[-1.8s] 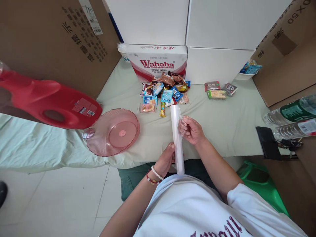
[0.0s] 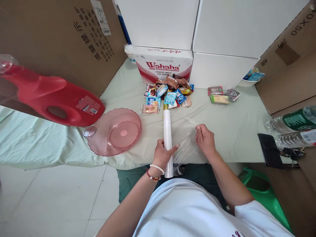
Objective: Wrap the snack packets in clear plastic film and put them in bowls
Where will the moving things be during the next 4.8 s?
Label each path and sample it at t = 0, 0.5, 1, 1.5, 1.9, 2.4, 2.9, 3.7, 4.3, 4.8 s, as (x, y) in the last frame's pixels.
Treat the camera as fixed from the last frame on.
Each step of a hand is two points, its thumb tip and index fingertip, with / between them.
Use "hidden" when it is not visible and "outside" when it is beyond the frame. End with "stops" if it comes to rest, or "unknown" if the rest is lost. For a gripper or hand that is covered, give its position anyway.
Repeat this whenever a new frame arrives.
roll of clear plastic film: (168, 142) (164, 139) (162, 140) (160, 137) (161, 140) stops
light blue snack packet: (170, 98) (170, 98) (170, 98) (170, 98) (170, 98) (174, 95) (156, 96) (174, 90) (205, 104) (179, 130)
left hand: (177, 143)/(167, 143) (173, 143)/(164, 143) (167, 145)/(158, 137) (158, 144)/(161, 139) (176, 152)/(178, 144) (184, 159)/(189, 149) stops
right hand: (197, 127)/(195, 131) (205, 125)/(203, 129) (206, 128)/(205, 134) (209, 130)/(209, 132) (198, 99)/(200, 98) (174, 97)/(179, 91) (157, 95)/(155, 94) (174, 89)/(173, 83) (209, 107)/(207, 104) (185, 133)/(178, 128)

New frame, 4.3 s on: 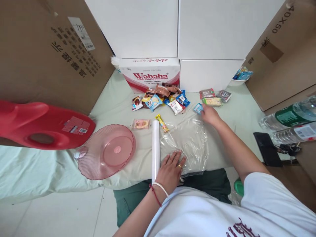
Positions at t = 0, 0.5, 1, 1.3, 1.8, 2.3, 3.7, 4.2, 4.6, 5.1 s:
roll of clear plastic film: (156, 151) (156, 151) (156, 151) (156, 151) (156, 151) (156, 151) (154, 151) (151, 153) (152, 148) (146, 156)
sheet of clear plastic film: (185, 145) (185, 145) (185, 145) (185, 145) (185, 145) (185, 145) (185, 145) (180, 152) (181, 152) (178, 150)
light blue snack packet: (198, 109) (174, 139) (176, 144) stops
brown snack packet: hidden hidden (161, 91) (161, 91) (155, 104) (158, 107) stops
left hand: (182, 169)/(186, 158) (182, 169)/(186, 158) (182, 171)/(186, 160) (169, 168)/(175, 158) (160, 164)/(167, 154) (159, 164)/(167, 154) (154, 161)/(149, 153) (149, 158)/(142, 156) (158, 148)/(150, 144) (148, 145)/(146, 151)
right hand: (202, 112)/(200, 108) (181, 142)/(172, 137) (178, 151)/(173, 141) (177, 117)/(175, 112) (158, 107)/(155, 106) unknown

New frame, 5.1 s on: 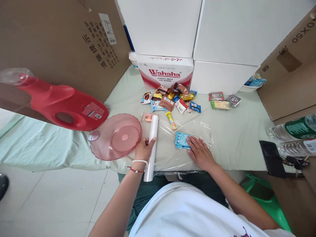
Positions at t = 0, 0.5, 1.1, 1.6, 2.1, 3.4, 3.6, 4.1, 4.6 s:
left hand: (155, 138)/(152, 143) (150, 140)/(146, 139) (161, 150)/(167, 146) (177, 153)/(170, 140) (176, 153)/(170, 139) (176, 153)/(169, 139) (176, 153)/(169, 139) (175, 152)/(169, 139) (179, 157)/(170, 139)
right hand: (189, 151)/(186, 140) (189, 151)/(187, 140) (188, 145)/(186, 138) (198, 155)/(195, 141) (221, 152)/(222, 159) (211, 163)/(214, 166) (214, 166)/(213, 165) (219, 162)/(225, 166) (181, 151)/(182, 138)

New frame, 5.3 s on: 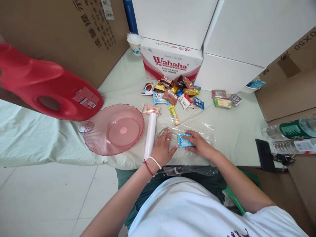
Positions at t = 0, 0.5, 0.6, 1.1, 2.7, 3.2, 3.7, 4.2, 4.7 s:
red snack packet: hidden hidden hidden hidden hidden (205, 103) (187, 141) (196, 138) (196, 138)
left hand: (176, 147)/(172, 134) (174, 160)/(177, 149) (172, 159)/(175, 149) (167, 154)/(170, 150) (166, 159)/(172, 157) (161, 157)/(166, 155) (155, 153)/(149, 145) (152, 142)/(145, 142) (147, 143)/(138, 141)
right hand: (187, 148)/(181, 137) (190, 147)/(183, 137) (190, 144)/(184, 137) (168, 102)/(170, 92) unknown

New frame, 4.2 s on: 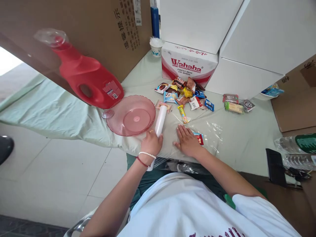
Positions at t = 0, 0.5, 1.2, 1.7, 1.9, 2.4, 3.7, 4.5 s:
roll of clear plastic film: (157, 133) (156, 131) (154, 149) (166, 135) (162, 131) (164, 132) stops
sheet of clear plastic film: (192, 142) (190, 141) (193, 142) (195, 142) (195, 142) (198, 143) (199, 141) (197, 144)
light blue snack packet: (196, 134) (196, 134) (196, 134) (196, 134) (196, 134) (196, 134) (192, 138) (189, 138)
red snack packet: (200, 140) (200, 140) (200, 140) (200, 140) (200, 140) (200, 140) (195, 142) (194, 138)
left hand: (160, 135)/(155, 134) (157, 133)/(150, 131) (149, 138)/(157, 141) (170, 132)/(167, 132) (165, 131)/(161, 130) (172, 142)/(181, 134) (177, 141)/(184, 133) (175, 142)/(184, 136)
right hand: (174, 142)/(176, 129) (175, 141)/(178, 128) (179, 141)/(180, 129) (180, 141)/(181, 129) (180, 140)/(181, 129) (181, 139)/(180, 129) (192, 149)/(189, 134) (197, 145)/(195, 133)

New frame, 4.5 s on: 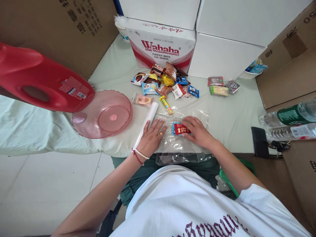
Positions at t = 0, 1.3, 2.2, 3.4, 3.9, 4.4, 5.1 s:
sheet of clear plastic film: (184, 135) (182, 126) (188, 127) (170, 126) (188, 123) (208, 120) (200, 130)
light blue snack packet: (174, 130) (178, 132) (181, 130) (172, 126) (189, 123) (209, 120) (199, 131)
pink translucent plastic bowl: (103, 114) (103, 114) (103, 114) (103, 114) (103, 114) (146, 122) (205, 132)
left hand: (160, 137)/(169, 129) (164, 124)/(156, 116) (177, 127)/(181, 127) (177, 139)/(178, 139) unknown
right hand: (183, 136)/(179, 124) (180, 112)/(181, 105) (184, 138)/(178, 134) (173, 122)/(175, 121) (186, 124)/(181, 121) (217, 117)/(216, 113) (200, 120)/(198, 122)

